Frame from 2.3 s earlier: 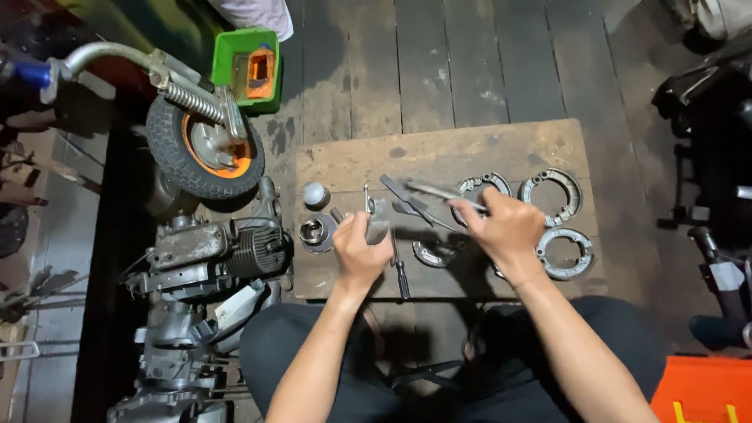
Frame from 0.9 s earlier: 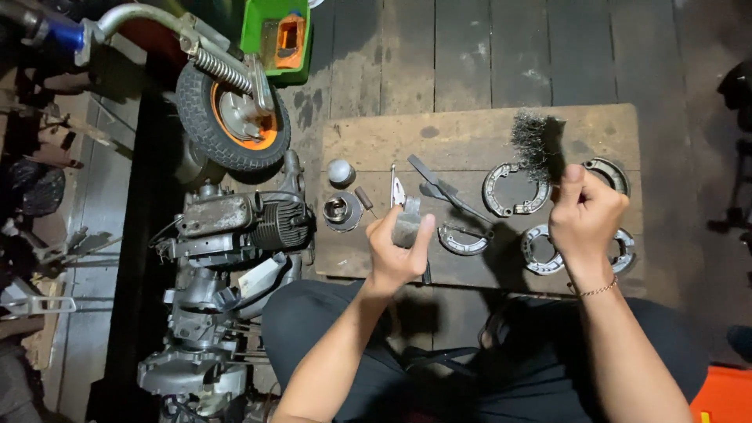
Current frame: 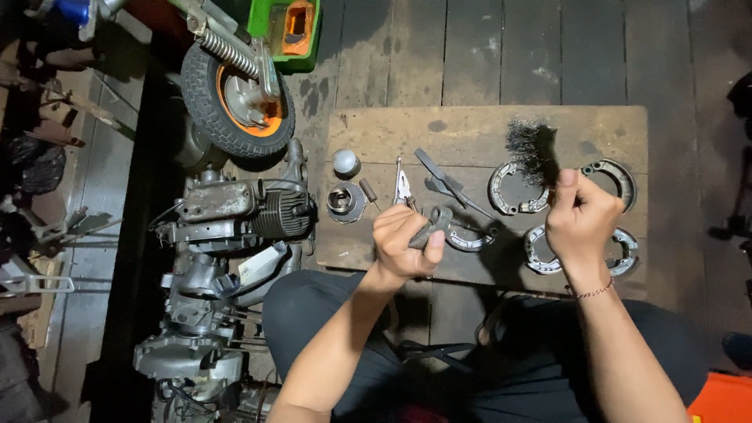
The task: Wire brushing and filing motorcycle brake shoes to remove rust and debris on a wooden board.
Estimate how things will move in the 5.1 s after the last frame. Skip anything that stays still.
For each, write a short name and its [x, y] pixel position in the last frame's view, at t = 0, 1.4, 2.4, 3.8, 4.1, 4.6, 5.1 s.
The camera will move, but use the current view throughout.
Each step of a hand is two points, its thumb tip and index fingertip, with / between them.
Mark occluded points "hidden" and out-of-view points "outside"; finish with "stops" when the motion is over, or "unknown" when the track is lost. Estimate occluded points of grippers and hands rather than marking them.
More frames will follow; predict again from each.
steel wire brush: [548, 168] [469, 232] [466, 229] [459, 229] [481, 205] [481, 220] [471, 225]
grey curved brake shoe: [423, 233] [421, 229] [423, 230] [417, 227] [405, 209] [427, 221] [422, 227]
left hand: [439, 230]/[419, 242] [431, 204]/[428, 226] [460, 247]/[443, 216] [456, 228]/[430, 224] [432, 197]/[409, 212] [452, 217]/[433, 211] [449, 231]/[432, 220]
right hand: [567, 172]/[568, 216] [480, 240]/[503, 235] [479, 238]/[513, 237] [470, 239]/[505, 239] [503, 216]/[538, 229] [488, 229]/[524, 235] [479, 234]/[516, 239]

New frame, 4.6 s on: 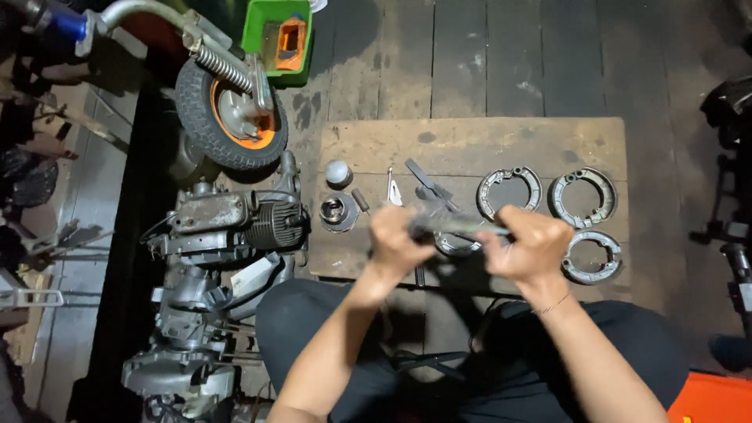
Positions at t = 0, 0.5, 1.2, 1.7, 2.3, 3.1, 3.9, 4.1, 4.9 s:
steel wire brush: [466, 227] [457, 232] [463, 230] [454, 230] [469, 208] [462, 222] [514, 197] [520, 186] [468, 243]
grey curved brake shoe: [415, 229] [410, 236] [405, 227] [408, 230] [381, 213] [404, 224] [397, 229] [399, 234] [406, 238]
left hand: [439, 225]/[421, 220] [437, 239]/[420, 229] [422, 210]/[412, 226] [445, 240]/[416, 228] [388, 199]/[383, 216] [421, 213]/[410, 225] [407, 215]/[397, 238] [403, 215]/[399, 237] [407, 207]/[412, 226]
right hand: [473, 235]/[507, 240] [464, 239]/[500, 244] [482, 242]/[506, 239] [464, 238]/[493, 241] [477, 213]/[511, 225] [474, 227]/[507, 237] [528, 191]/[535, 224] [537, 187]/[539, 226] [482, 253]/[508, 243]

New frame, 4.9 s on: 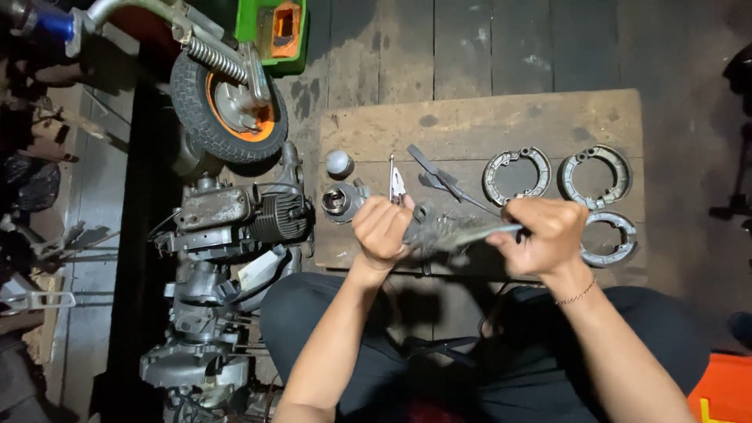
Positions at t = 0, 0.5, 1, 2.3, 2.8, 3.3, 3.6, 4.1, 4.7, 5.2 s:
steel wire brush: [472, 233] [487, 212] [493, 211] [554, 164] [531, 165] [526, 166] [525, 166] [528, 166] [518, 168] [513, 167]
grey curved brake shoe: [407, 229] [395, 224] [399, 224] [420, 222] [423, 222] stops
left hand: [407, 197]/[413, 216] [409, 216]/[394, 218] [402, 201]/[398, 217] [434, 211]/[417, 220] [428, 203]/[421, 221] stops
right hand: [486, 243]/[514, 230] [497, 220]/[533, 220] [506, 218]/[538, 219] [579, 144]/[532, 199] [553, 148]/[520, 206] [552, 151]/[521, 207] [547, 154]/[519, 207] [551, 151]/[520, 205] [538, 162]/[515, 216] [531, 163]/[510, 217]

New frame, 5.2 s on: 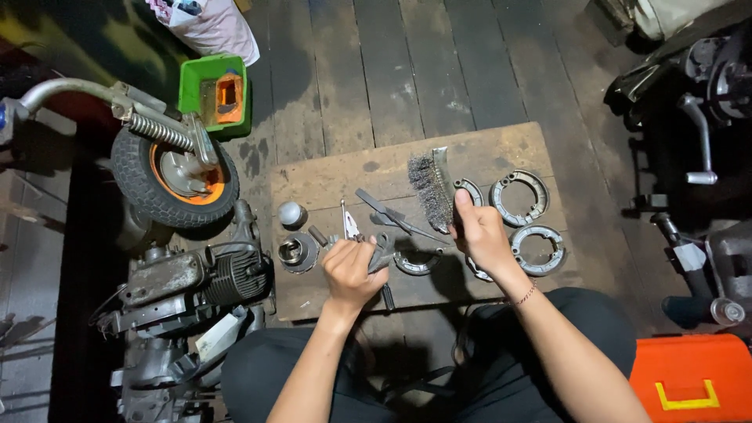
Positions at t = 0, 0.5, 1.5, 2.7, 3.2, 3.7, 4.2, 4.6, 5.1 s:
steel wire brush: [442, 199] [441, 199] [437, 202] [405, 246] [413, 242] [410, 239] [419, 230] [422, 234] [415, 231]
grey curved brake shoe: [376, 257] [375, 257] [375, 258] [370, 257] [373, 254] [365, 258] [368, 254] [349, 245] [366, 251]
left hand: [374, 239]/[375, 258] [374, 240]/[373, 257] [373, 240]/[374, 258] [392, 248]/[372, 265] [392, 249]/[369, 263] [377, 250]/[364, 263] [367, 241]/[371, 257] [359, 240]/[353, 246] [373, 246]/[368, 259]
right hand: [455, 193]/[448, 242] [454, 195]/[449, 243] [453, 196]/[449, 244] [418, 242]/[442, 262] [428, 236]/[443, 258] [424, 236]/[444, 258] [436, 225]/[453, 248] [433, 232]/[454, 247] [429, 227]/[451, 244]

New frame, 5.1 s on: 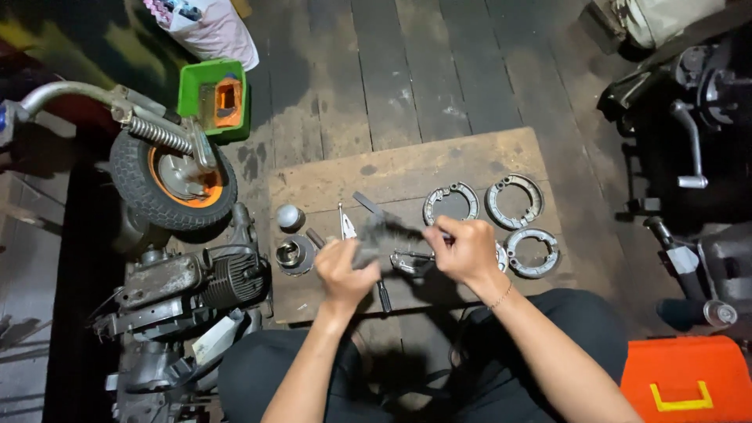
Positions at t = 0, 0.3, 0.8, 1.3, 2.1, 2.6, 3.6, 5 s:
steel wire brush: [411, 233] [407, 239] [410, 225] [395, 250] [410, 226] [400, 244] [407, 245] [409, 226]
grey curved brake shoe: [363, 253] [368, 256] [345, 248] [350, 256] [330, 253] [336, 255] stops
left hand: [370, 248]/[365, 260] [372, 244]/[370, 261] [348, 238]/[344, 251] [355, 233]/[352, 254] [332, 237]/[328, 254] [336, 239]/[334, 249] [325, 234]/[332, 250] [325, 234]/[333, 250]
right hand: [425, 228]/[446, 245] [420, 238]/[446, 250] [426, 226]/[456, 238] [416, 247]/[447, 252] [426, 226]/[460, 240] [415, 247]/[451, 257] [416, 244]/[455, 255] [426, 229]/[464, 242]

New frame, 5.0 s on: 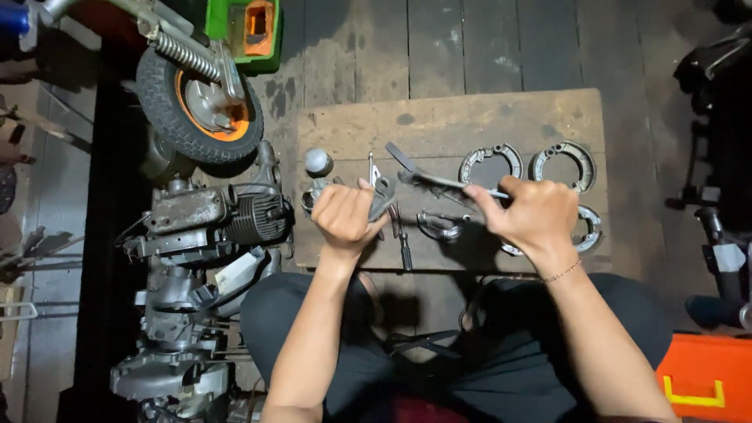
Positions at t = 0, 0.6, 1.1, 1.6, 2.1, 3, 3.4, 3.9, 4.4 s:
steel wire brush: [452, 186] [452, 192] [453, 208] [457, 185] [452, 210] [458, 207] [454, 208] [518, 146] [507, 154]
left hand: [363, 184]/[368, 202] [365, 183]/[367, 202] [368, 183]/[374, 200] [364, 184]/[366, 202] [370, 184]/[376, 204] [369, 185]/[372, 202] [373, 185]/[376, 205] [410, 199]/[379, 220] [409, 233]/[391, 231]
right hand: [472, 191]/[512, 209] [465, 196]/[502, 216] [466, 201]/[501, 222] [471, 191]/[512, 213] [466, 210]/[501, 228] [475, 201]/[501, 223] [465, 211]/[497, 225] [532, 147]/[557, 203] [519, 154]/[551, 206]

